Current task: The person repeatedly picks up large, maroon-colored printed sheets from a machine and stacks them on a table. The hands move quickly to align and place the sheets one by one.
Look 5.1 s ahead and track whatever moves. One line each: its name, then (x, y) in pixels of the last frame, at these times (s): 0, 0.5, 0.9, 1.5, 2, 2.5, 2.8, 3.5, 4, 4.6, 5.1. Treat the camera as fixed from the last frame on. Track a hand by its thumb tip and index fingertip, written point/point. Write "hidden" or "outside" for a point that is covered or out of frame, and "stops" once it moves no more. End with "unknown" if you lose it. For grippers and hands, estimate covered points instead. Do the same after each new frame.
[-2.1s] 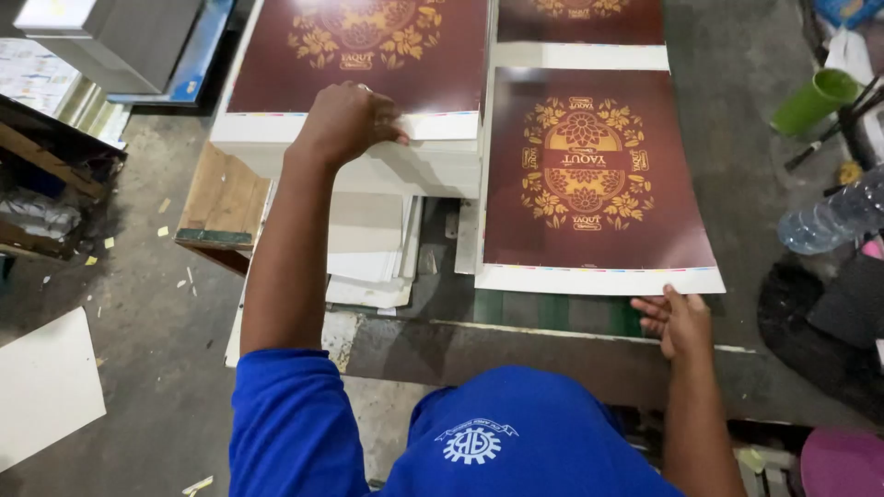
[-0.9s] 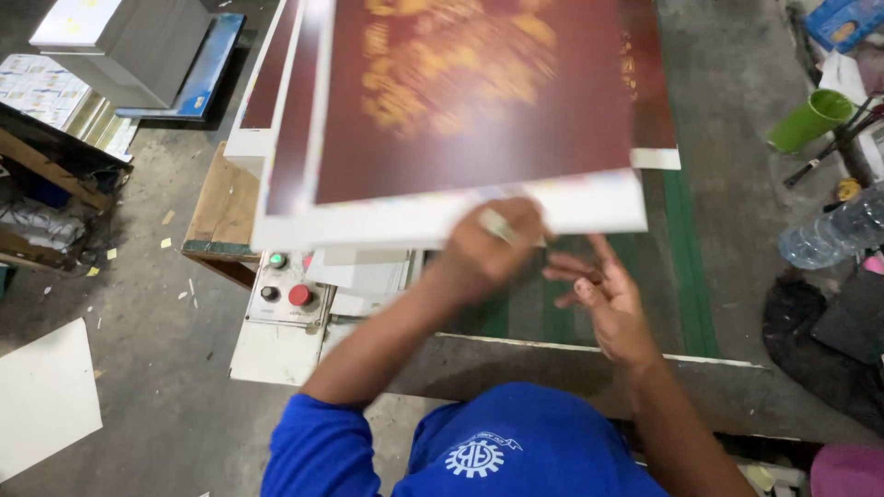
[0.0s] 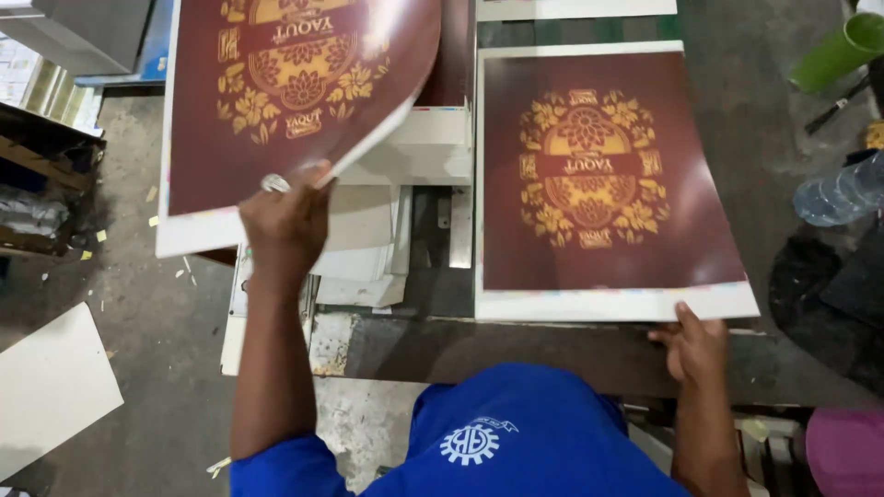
maroon printed sheet: (594, 179) (577, 5) (577, 5) (577, 5) (577, 5) hidden hidden hidden hidden hidden hidden
maroon printed sheet: (297, 69) (307, 90) (388, 142) (606, 207) (614, 193) (573, 104) (573, 104) (573, 104) (573, 104) hidden hidden
maroon printed sheet: hidden hidden (208, 55) (208, 55) (338, 45) (329, 26) (346, 62) (564, 198) (575, 228) (557, 153) (557, 153)
maroon printed sheet: hidden hidden hidden hidden hidden hidden (66, 106) (66, 106) (284, 110) (281, 91) (396, 131)
left hand: (331, 183)/(325, 170) (346, 232)/(353, 211) (535, 310)/(540, 269) (427, 155)/(386, 92) (400, 153)/(376, 118) (368, 126)/(363, 125) (432, 194)/(426, 160) (399, 185)/(362, 124) (389, 166)/(362, 130) (356, 116)/(337, 131) (502, 267)/(506, 237)
right hand: (680, 304)/(684, 295) (650, 239)/(645, 234) (573, 284)/(558, 275) (706, 352)/(707, 343) (650, 311)/(648, 298) (624, 271)/(625, 260) (543, 282)/(540, 258) (666, 355)/(676, 340) (660, 336)/(668, 325) (631, 323)/(639, 302) (559, 292)/(549, 274)

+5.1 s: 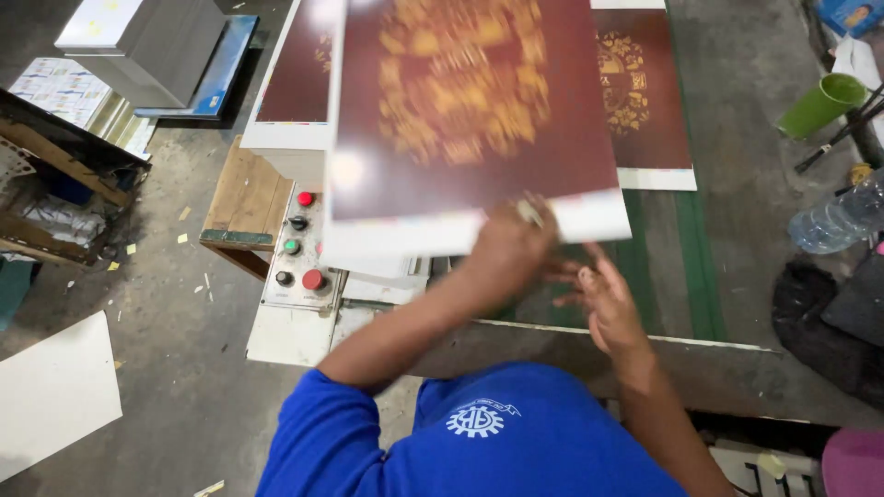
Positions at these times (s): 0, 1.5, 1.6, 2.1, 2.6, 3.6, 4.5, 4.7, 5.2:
maroon printed sheet: (467, 86) (603, 135) (603, 135) (603, 135) (603, 135) (603, 135) hidden hidden hidden
maroon printed sheet: (293, 69) (355, 49) (359, 42) (552, 124) (635, 215) (617, 67) stops
maroon printed sheet: hidden hidden hidden (351, 81) (388, 58) (356, 40) (619, 189) (633, 222) (616, 197)
maroon printed sheet: hidden hidden hidden hidden hidden hidden (376, 71) (378, 76) (391, 83)
left hand: (540, 238)/(546, 207) (370, 123)/(371, 115) (372, 139)/(371, 125) (568, 298)/(568, 254) (408, 166)/(411, 150) (384, 143)/(386, 122) (426, 215)/(418, 174) (402, 175)/(398, 163) (426, 186)/(424, 173)
right hand: (590, 270)/(580, 257) (668, 270)/(679, 260) (641, 288)/(649, 274) (648, 283)/(651, 264) (732, 361)/(741, 351) (659, 284)/(681, 273) (723, 351)/(726, 345) (729, 376)/(737, 365) (693, 317)/(699, 308)

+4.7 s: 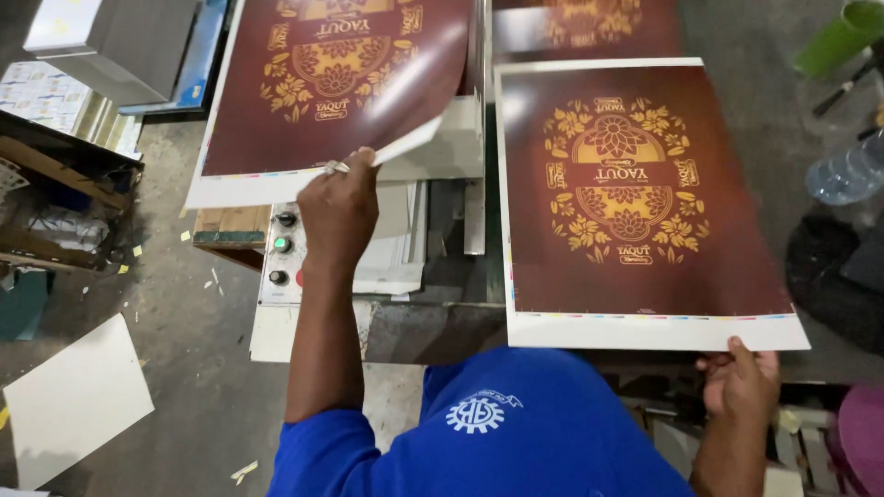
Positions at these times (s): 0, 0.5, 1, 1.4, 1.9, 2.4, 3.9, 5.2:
maroon printed sheet: (624, 191) (605, 164) (597, 37) (597, 37) (597, 37) (597, 37) hidden hidden
maroon printed sheet: (338, 62) (351, 70) (449, 101) (568, 128) (630, 206) (606, 193) (650, 23) hidden
maroon printed sheet: hidden hidden (263, 36) (263, 36) (359, 28) (381, 58) (618, 173) (603, 32)
maroon printed sheet: hidden hidden hidden hidden hidden hidden (357, 35) (453, 91)
left hand: (374, 168)/(368, 156) (397, 179)/(394, 166) (551, 269)/(550, 246) (496, 221)/(479, 169) (383, 135)/(376, 108) (383, 144)/(384, 142) (408, 150)/(393, 88) (538, 252)/(536, 235)
right hand: (732, 338)/(741, 326) (695, 281)/(701, 271) (594, 282)/(588, 258) (682, 294)/(685, 278) (726, 339)/(731, 330) (696, 322)/(701, 310) (721, 329)/(723, 322) (607, 275)/(607, 247)

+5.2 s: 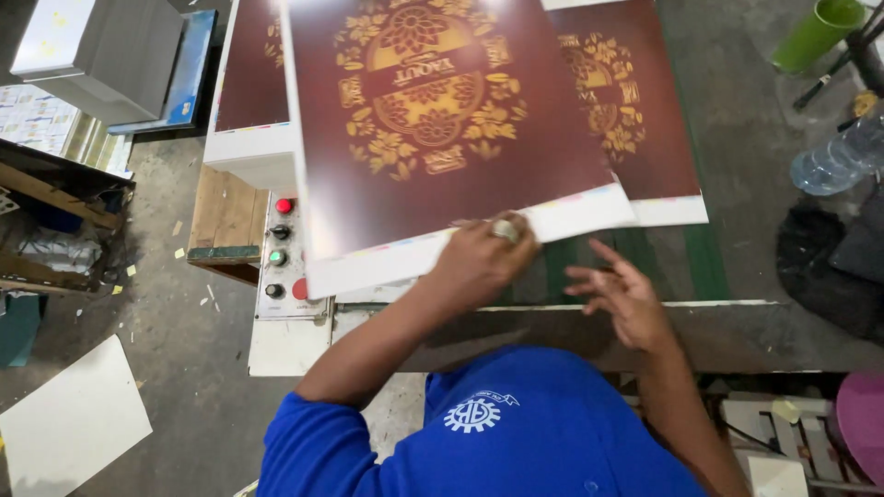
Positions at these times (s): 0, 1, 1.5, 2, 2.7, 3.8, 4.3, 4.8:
maroon printed sheet: (431, 97) (625, 195) (598, 170) outside outside outside hidden hidden
maroon printed sheet: (251, 66) (346, 46) (365, 62) (357, 89) (575, 138) (578, 155) (544, 8) (544, 8)
maroon printed sheet: hidden hidden hidden (216, 65) (216, 65) (345, 80) (471, 107) (597, 150)
left hand: (527, 250)/(524, 233) (383, 126)/(379, 104) (410, 156)/(405, 155) (498, 231)/(488, 208) (402, 132)/(373, 79) (411, 172)/(408, 170) (549, 282)/(554, 252) (416, 144)/(388, 76)
right hand: (599, 270)/(598, 242) (711, 330)/(712, 322) (685, 305)/(686, 296) (633, 273)/(630, 258) (700, 296)/(707, 282) (686, 258)/(688, 250) (599, 254)/(583, 236) (709, 297)/(713, 289)

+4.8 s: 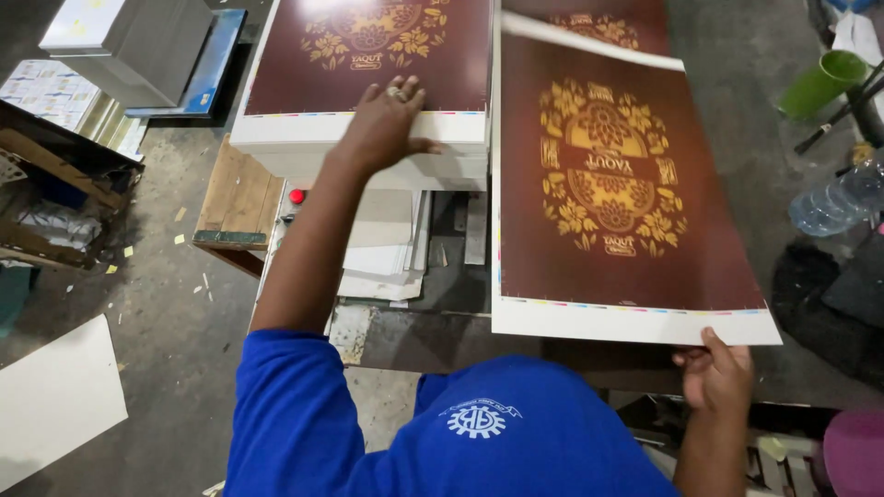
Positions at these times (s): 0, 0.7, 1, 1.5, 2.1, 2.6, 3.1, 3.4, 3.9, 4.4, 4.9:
maroon printed sheet: (615, 177) (607, 209) (596, 184) (597, 58) (597, 58) (597, 58) (597, 58) hidden hidden hidden hidden
maroon printed sheet: (373, 41) (368, 53) (368, 49) (441, 97) (600, 170) (631, 210) (622, 177) (626, 121) stops
maroon printed sheet: hidden hidden hidden (280, 67) (280, 67) (368, 64) (382, 65) (373, 60) (409, 61) (542, 151) (624, 214)
maroon printed sheet: hidden hidden hidden hidden hidden hidden hidden hidden (261, 103) (261, 103) (382, 71)
left hand: (440, 153)/(421, 87) (407, 99)/(403, 108) (419, 137)/(411, 121) (520, 244)/(525, 221) (437, 146)/(409, 95) (407, 127)/(392, 119) (416, 159)/(414, 141) (411, 164)/(402, 159) (459, 173)/(461, 142) (510, 266)/(502, 226) (409, 162)/(403, 149)
right hand: (708, 330)/(712, 323) (694, 349)/(701, 336) (679, 307)/(684, 297) (611, 299)/(606, 279) (700, 332)/(708, 317) (713, 362)/(721, 353) (675, 308)/(681, 300) (676, 293)/(681, 282) (613, 291)/(609, 268) (659, 299)/(660, 285) (718, 351)/(726, 342)

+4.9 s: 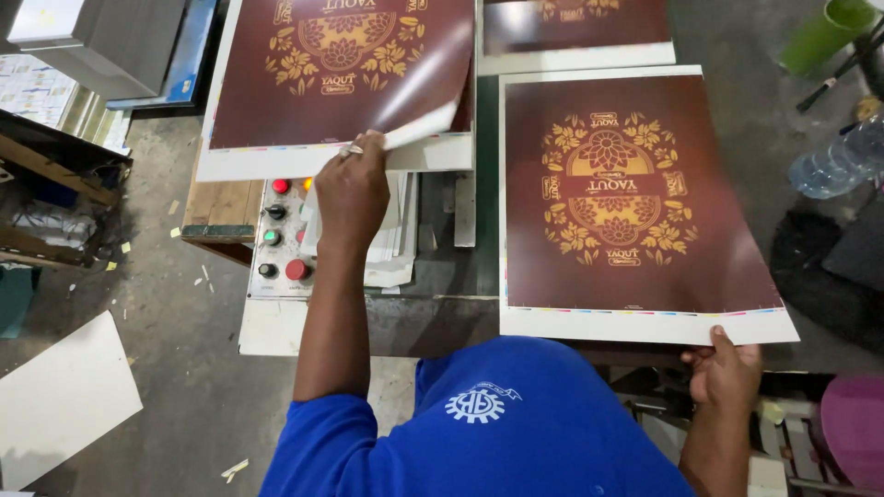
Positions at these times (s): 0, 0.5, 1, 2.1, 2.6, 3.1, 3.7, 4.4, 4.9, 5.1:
maroon printed sheet: (615, 196) (587, 142) outside outside outside hidden hidden hidden hidden hidden
maroon printed sheet: (345, 55) (334, 46) (360, 62) (604, 202) (587, 133) (622, 92) (622, 92) (622, 92) hidden hidden
maroon printed sheet: hidden hidden (213, 93) (324, 44) (328, 45) (367, 61) (595, 153) (604, 181) (600, 114) (600, 114)
maroon printed sheet: hidden hidden hidden hidden hidden (228, 115) (327, 63) (347, 71) (357, 57) (432, 99)
left hand: (388, 150)/(380, 136) (389, 166)/(387, 156) (488, 219)/(489, 196) (407, 186)/(389, 140) (403, 185)/(392, 158) (498, 216)/(499, 185) (440, 233)/(411, 166) (392, 197)/(391, 173) (395, 208)/(412, 181) (520, 257)/(530, 224)
right hand: (715, 326)/(724, 316) (669, 249)/(671, 241) (609, 266)/(608, 246) (717, 329)/(723, 319) (677, 243)/(674, 236) (603, 266)/(599, 240) (711, 309)/(717, 298) (674, 313)/(682, 301) (642, 275)/(646, 257) (580, 274)/(573, 245)

